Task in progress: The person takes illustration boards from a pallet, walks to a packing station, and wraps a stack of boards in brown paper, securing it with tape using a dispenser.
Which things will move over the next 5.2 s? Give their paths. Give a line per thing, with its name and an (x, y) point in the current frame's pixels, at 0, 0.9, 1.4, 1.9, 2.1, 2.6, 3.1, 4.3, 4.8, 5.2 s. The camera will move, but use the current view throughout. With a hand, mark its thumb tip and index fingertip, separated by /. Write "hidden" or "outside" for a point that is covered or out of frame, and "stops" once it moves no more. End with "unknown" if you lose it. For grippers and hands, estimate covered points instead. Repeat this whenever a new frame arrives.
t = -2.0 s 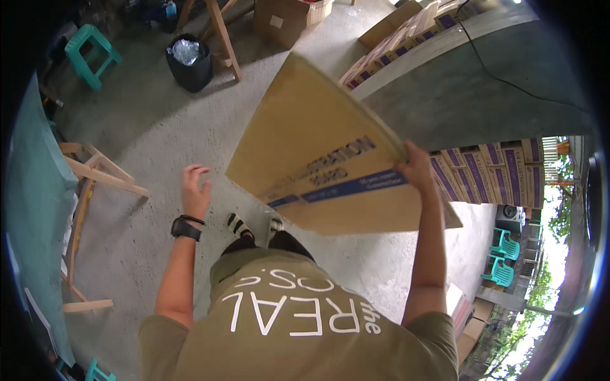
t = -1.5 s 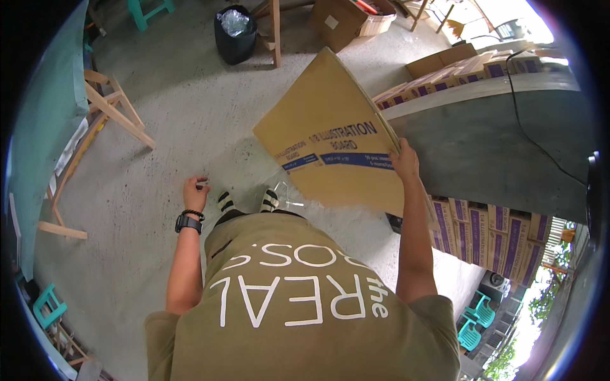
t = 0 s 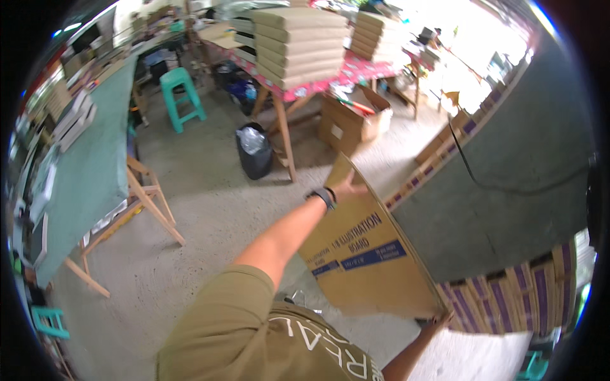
flattened illustration board carton: (367, 250) (357, 232) stops
brown wrapping paper sheet: (221, 36) (221, 36) (221, 36) (221, 36) (221, 36) (221, 36) (221, 36) (247, 46) stops
left hand: (364, 189)/(355, 169) (189, 294)/(187, 300) (178, 233)/(176, 239) (156, 173)/(158, 175) (152, 143)/(154, 144) (193, 52)/(200, 56) (208, 34)/(212, 37) (220, 37)/(221, 36) (221, 25)/(223, 26) (214, 39)/(218, 42)
right hand: (447, 312)/(453, 311) (244, 224)/(245, 221) (286, 238)/(287, 240) (223, 132)/(224, 131) (201, 106)/(203, 107) (194, 54)/(194, 54) (209, 36)/(210, 35) (247, 55)/(251, 56) (239, 47)/(243, 45) (211, 38)/(214, 38)

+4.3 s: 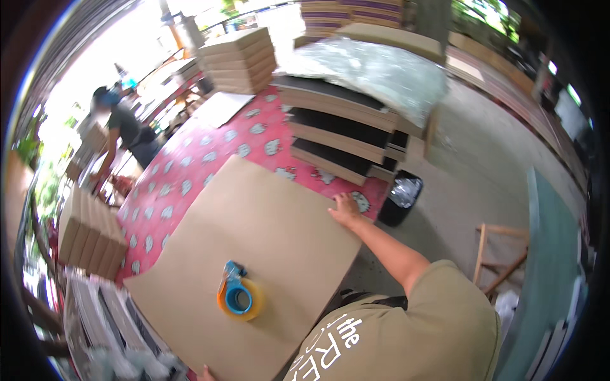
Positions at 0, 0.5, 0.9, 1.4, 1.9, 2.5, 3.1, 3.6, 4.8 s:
blue tape dispenser with yellowish tape roll: (238, 293) (238, 293) (238, 293) (238, 293) (238, 293) (252, 290) (275, 156) (278, 152) (278, 152)
stack of plastic-wrapped illustration boards: (86, 338) (86, 338) (86, 338) (86, 338) (86, 338) (86, 338) (86, 338) (86, 338) (123, 345)
left hand: (207, 358)/(202, 357) (230, 332)/(227, 328) (393, 250)/(388, 241) (425, 228)/(423, 214) (369, 301)/(373, 284) (300, 337)/(306, 336) (267, 363)/(265, 371) (268, 373)/(273, 377) outside
right hand: (340, 208)/(346, 196) (341, 218)/(338, 210) (408, 247)/(399, 243) (442, 223)/(436, 219) (384, 293)/(379, 293) (272, 303)/(263, 294) (286, 163)/(277, 157) (253, 218)/(245, 213) (104, 316)/(109, 301)

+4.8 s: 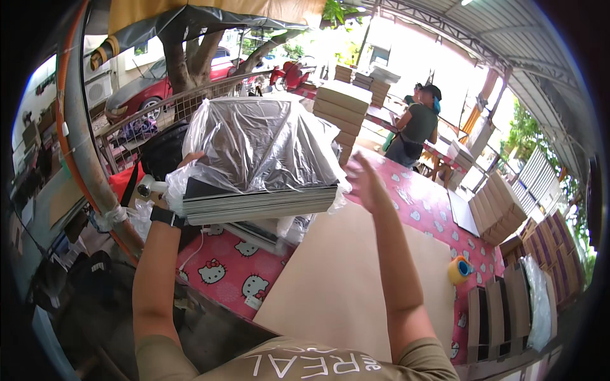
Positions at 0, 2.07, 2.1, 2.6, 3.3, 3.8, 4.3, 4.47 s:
stack of plastic-wrapped illustration boards: (259, 162) (409, 262) (410, 263) (406, 337) (381, 338) (378, 336) (370, 340) (366, 362)
left hand: (190, 162)/(206, 158) (379, 287)/(375, 267) (378, 290)/(375, 270) (331, 330)/(333, 313) (358, 278)/(355, 277) (370, 269)/(361, 273) (345, 294)/(342, 292) (340, 304)/(343, 300)
right hand: (354, 160)/(349, 161) (443, 290)/(446, 282) (444, 294)/(447, 286) (491, 311)/(485, 304) (432, 299)/(434, 292) (406, 323)/(407, 319) (403, 322)/(401, 317) (402, 323)/(399, 320)

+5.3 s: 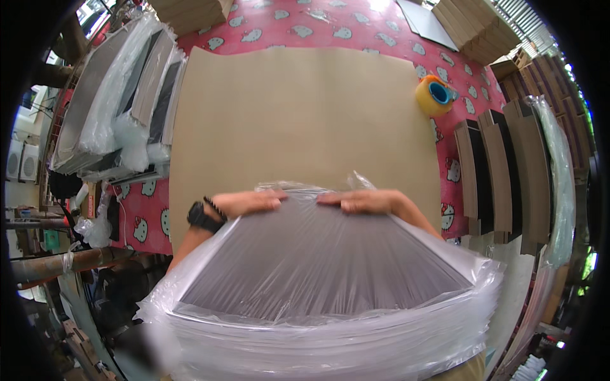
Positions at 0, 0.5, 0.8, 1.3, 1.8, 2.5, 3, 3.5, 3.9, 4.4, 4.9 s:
stack of plastic-wrapped illustration boards: (319, 281) (312, 252) (326, 238) (331, 185) (297, 156) (312, 141) (315, 139) (316, 140) (320, 136) (274, 132) (246, 125)
brown wrapping paper sheet: (305, 133) (305, 133) (305, 133) (305, 133) (305, 133) (305, 133) (305, 133) (313, 150) (310, 147) (316, 141) (292, 146)
left hand: (276, 207)/(286, 202) (243, 222)/(243, 180) (283, 175)/(268, 146) (292, 166)/(277, 143) (271, 213)/(258, 189) (281, 172)/(275, 177) (282, 168)/(276, 175) (281, 165)/(276, 177) (288, 162)/(275, 173) (264, 150)/(268, 160) (254, 153)/(252, 166)
right hand: (353, 224)/(325, 217) (387, 227)/(379, 206) (363, 226)/(367, 207) (349, 234)/(354, 214) (346, 220)/(358, 196) (361, 159)/(371, 151) (415, 111)/(429, 104) (423, 158)/(433, 151) (434, 154)/(441, 153) (286, 147)/(297, 151) (255, 154)/(265, 157)

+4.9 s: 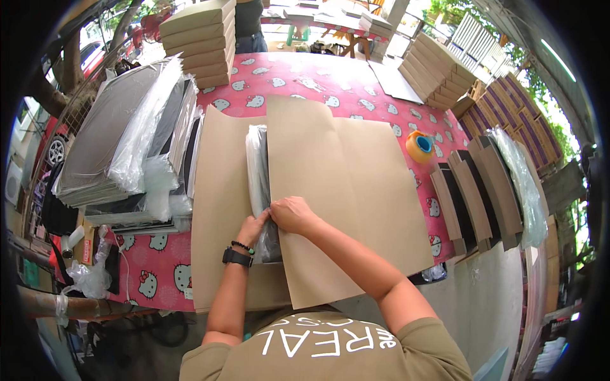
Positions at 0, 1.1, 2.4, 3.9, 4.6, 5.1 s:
stack of plastic-wrapped illustration boards: (260, 186) (261, 168) (262, 167) (269, 169) (270, 199) (270, 199)
brown wrapping paper sheet: (300, 205) (302, 198) (307, 207) (311, 198) (304, 206) (295, 213)
left hand: (271, 211)/(263, 225) (280, 187)/(262, 181) (272, 183)/(260, 174) (281, 187)/(264, 177) (214, 232)/(200, 223) (208, 238)/(190, 235)
right hand: (274, 211)/(282, 215) (348, 183)/(343, 185) (356, 213)/(354, 222) (343, 203)/(364, 187) (319, 216)/(335, 189) (317, 217)/(331, 191)

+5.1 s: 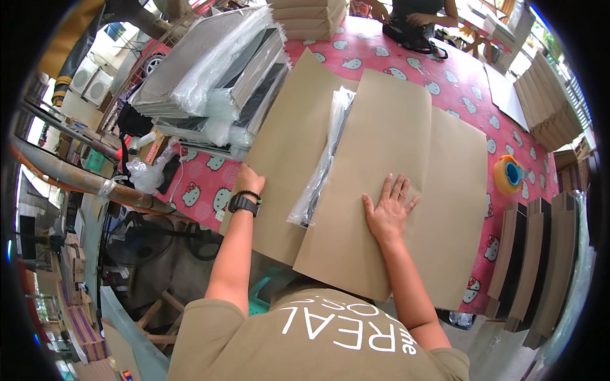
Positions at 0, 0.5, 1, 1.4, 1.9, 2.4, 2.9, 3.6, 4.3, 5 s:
brown wrapping paper sheet: (357, 186) (355, 178) (370, 176) (361, 177) (367, 179) (372, 175) (371, 176) (363, 183) (368, 182) (376, 182)
left hand: (262, 175)/(246, 167) (247, 168)/(244, 165) (356, 195)/(360, 181) (303, 140)/(312, 138) (329, 147)/(327, 144) (354, 162)/(352, 136) (342, 102)/(336, 114) (305, 174)/(314, 180) (340, 148)/(338, 128) (377, 155)/(381, 133)
right hand: (367, 196)/(394, 176) (364, 201)/(387, 176) (366, 169)/(369, 175) (377, 168)/(377, 170) (416, 177)/(420, 172) (377, 163)/(378, 151) (381, 162)/(382, 169) (428, 174)/(424, 166) (382, 180)/(398, 160) (353, 252)/(358, 226)

